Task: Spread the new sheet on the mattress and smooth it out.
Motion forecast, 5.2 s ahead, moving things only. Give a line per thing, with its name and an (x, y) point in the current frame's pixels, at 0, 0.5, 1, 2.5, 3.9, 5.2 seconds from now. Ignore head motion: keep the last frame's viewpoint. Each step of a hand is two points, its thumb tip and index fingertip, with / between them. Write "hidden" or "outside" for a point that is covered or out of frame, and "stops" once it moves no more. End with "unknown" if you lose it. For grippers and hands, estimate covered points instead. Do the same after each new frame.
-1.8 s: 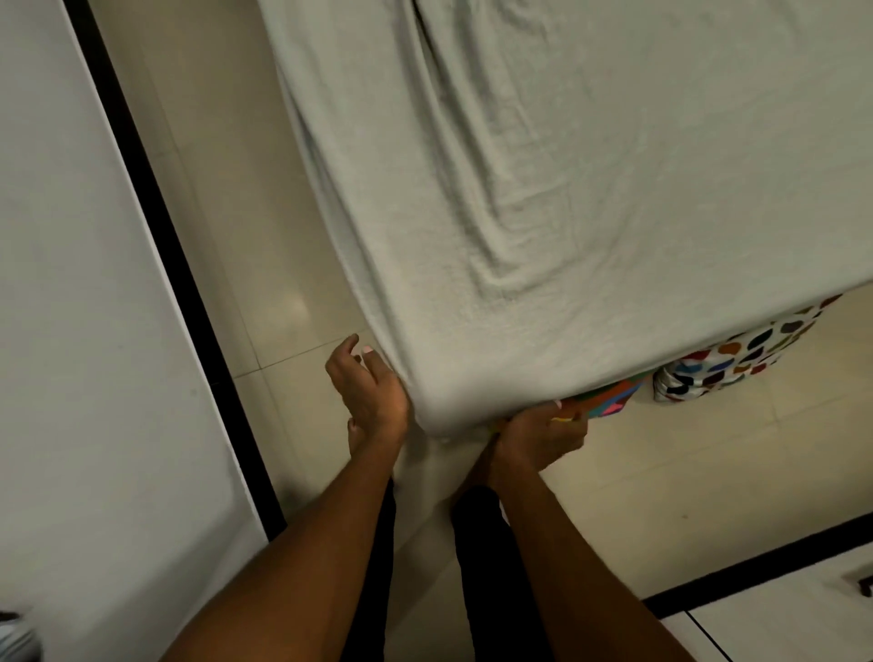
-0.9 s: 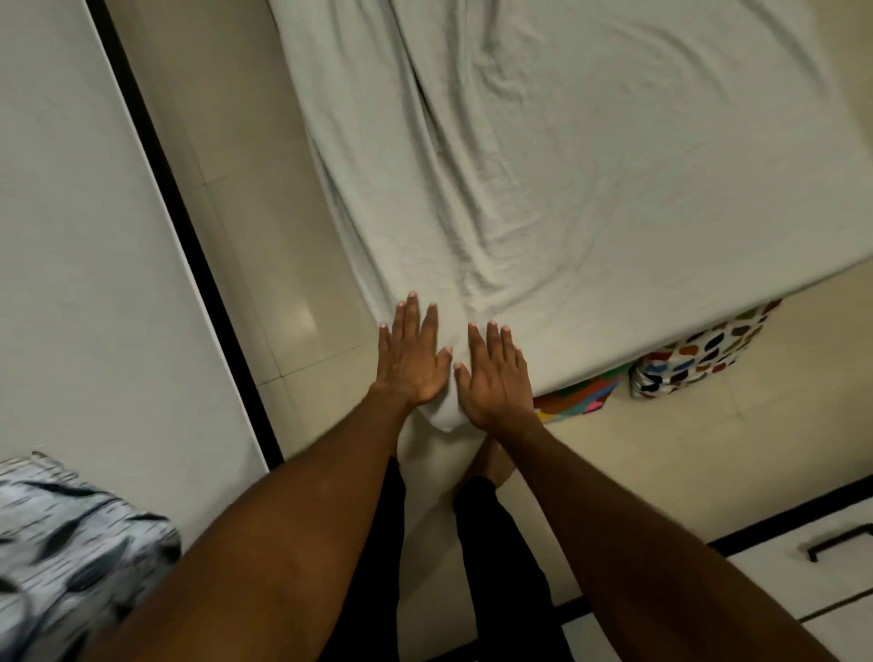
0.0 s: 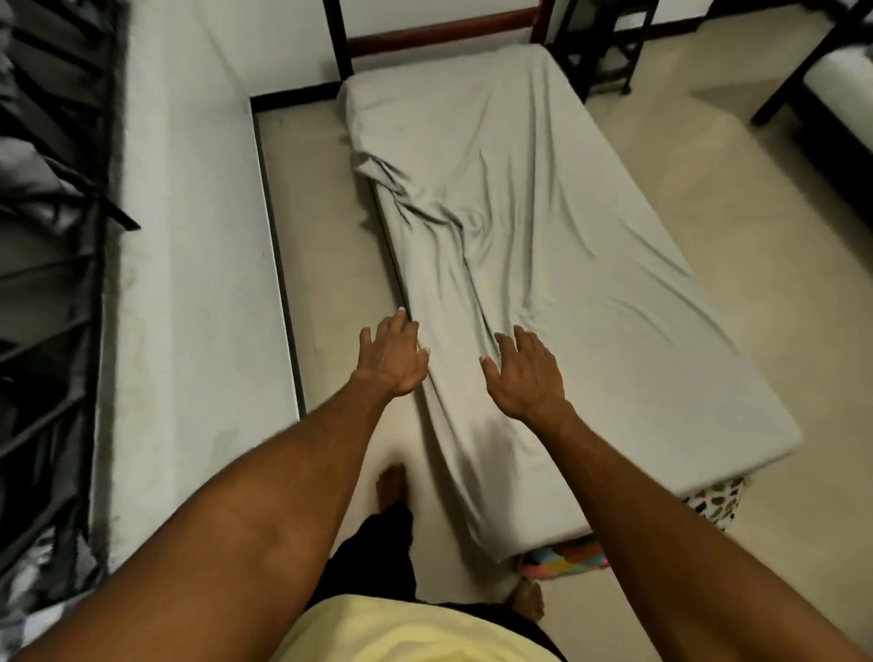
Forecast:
light grey bed sheet: (539, 280) (539, 280) (539, 280) (539, 280) (427, 97) (430, 109)
left hand: (424, 349)/(412, 325) (363, 257)/(356, 239) (344, 166)/(341, 157) (326, 1)/(332, 2) (357, 75)/(352, 75) (342, 79)/(342, 86)
right hand: (486, 359)/(503, 338) (411, 254)/(433, 249) (393, 173)/(409, 177) (358, 10)/(373, 23) (358, 96)/(367, 102) (357, 98)/(345, 102)

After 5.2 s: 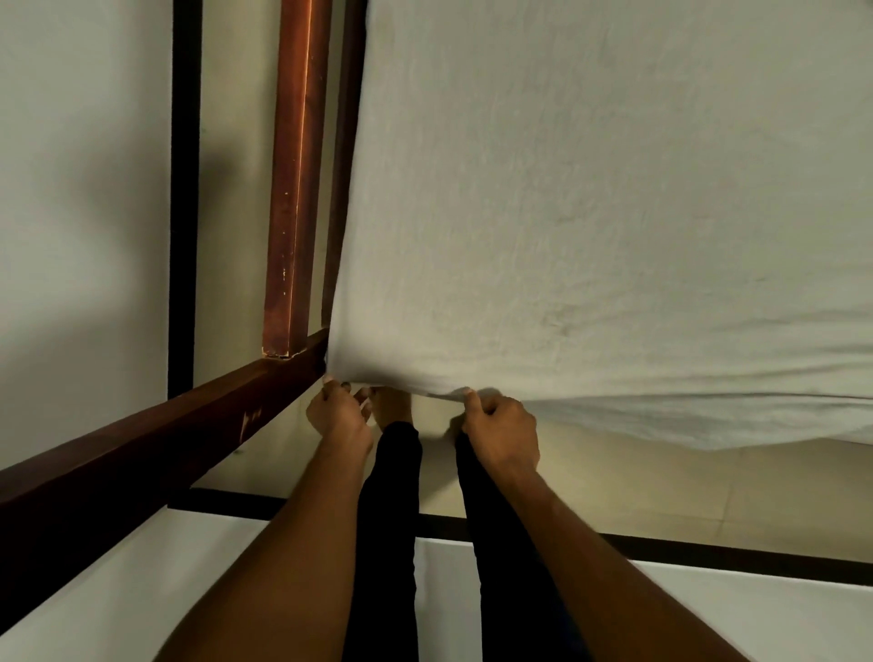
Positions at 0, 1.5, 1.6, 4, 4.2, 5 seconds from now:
light grey bed sheet: (614, 205) (545, 237) (545, 236) hidden hidden (564, 244)
left hand: (329, 379)/(352, 385) (349, 340)/(366, 341) (350, 345)/(368, 342) unknown
right hand: (473, 388)/(468, 420) (498, 370)/(475, 354) (493, 372)/(472, 356) unknown

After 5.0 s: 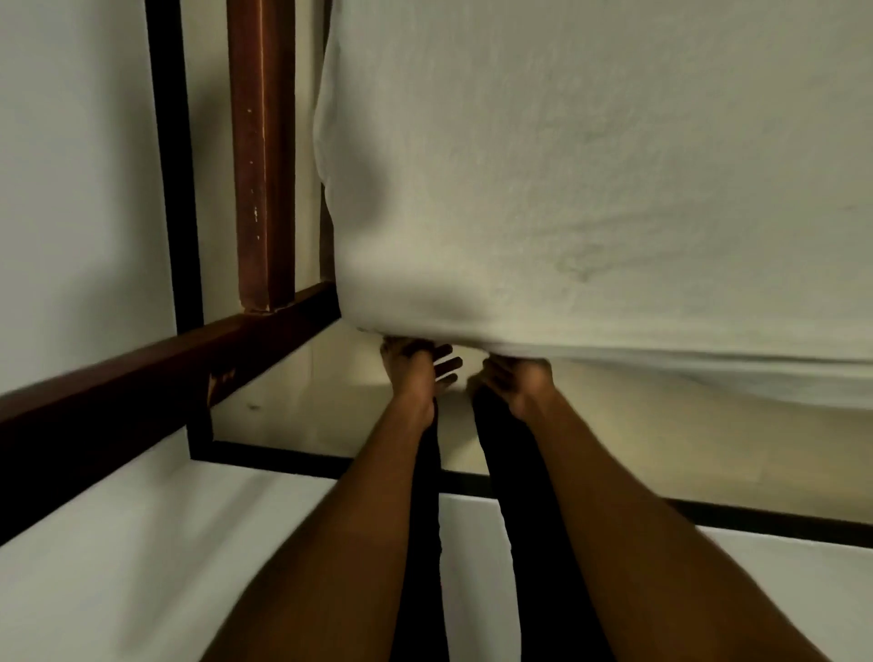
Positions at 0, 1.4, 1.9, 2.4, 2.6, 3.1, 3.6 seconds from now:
light grey bed sheet: (600, 177) (872, 142) outside outside outside outside outside
left hand: (434, 348)/(435, 342) (615, 378)/(630, 379) (764, 405)/(777, 407) outside outside outside outside/(871, 443)
right hand: (508, 354)/(499, 350) (805, 412)/(794, 403) (841, 452)/(828, 453) outside outside outside outside

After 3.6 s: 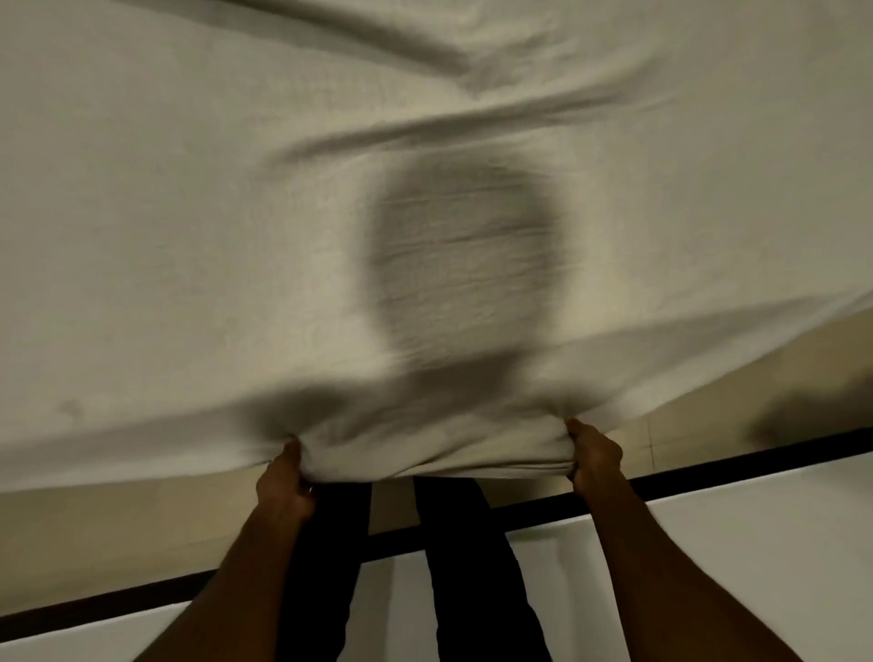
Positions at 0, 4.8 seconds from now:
light grey bed sheet: (436, 218) (369, 215)
left hand: (300, 430)/(307, 444) (285, 383)/(288, 373)
right hand: (561, 420)/(565, 435) (544, 334)/(527, 318)

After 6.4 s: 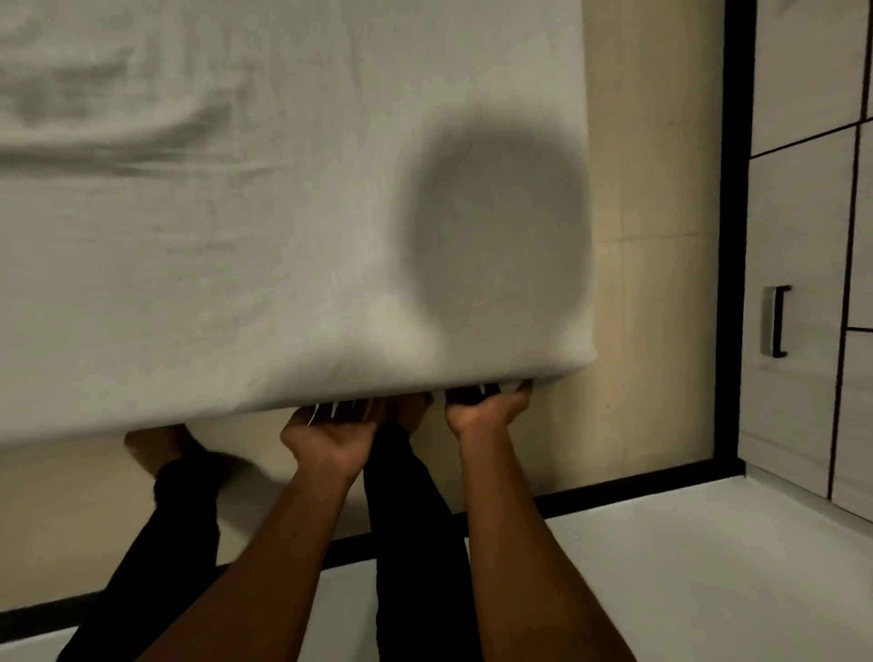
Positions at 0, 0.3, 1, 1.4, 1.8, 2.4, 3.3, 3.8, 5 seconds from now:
light grey bed sheet: hidden hidden (242, 169) (32, 30) outside outside outside outside outside

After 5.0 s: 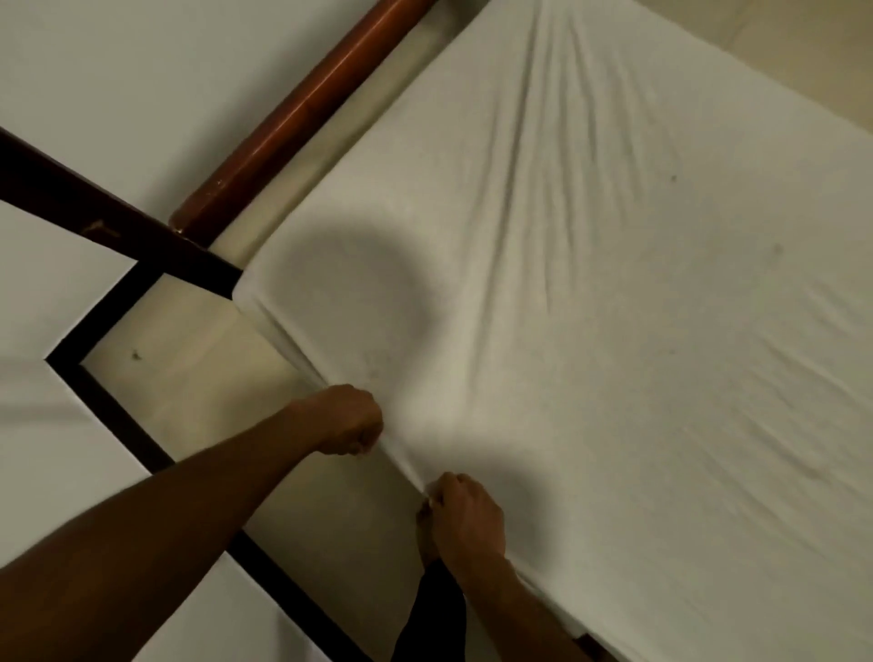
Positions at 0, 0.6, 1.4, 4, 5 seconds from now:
light grey bed sheet: (600, 307) (566, 291) (472, 230) (465, 247) (534, 322)
left hand: (355, 452)/(359, 447) (281, 286)/(261, 284) (227, 276)/(231, 284) (291, 181)/(318, 211) (274, 329)/(266, 319)
right hand: (432, 503)/(430, 500) (373, 385)/(386, 373) (307, 325)/(315, 333) (287, 288)/(291, 289) (457, 474)/(449, 466)

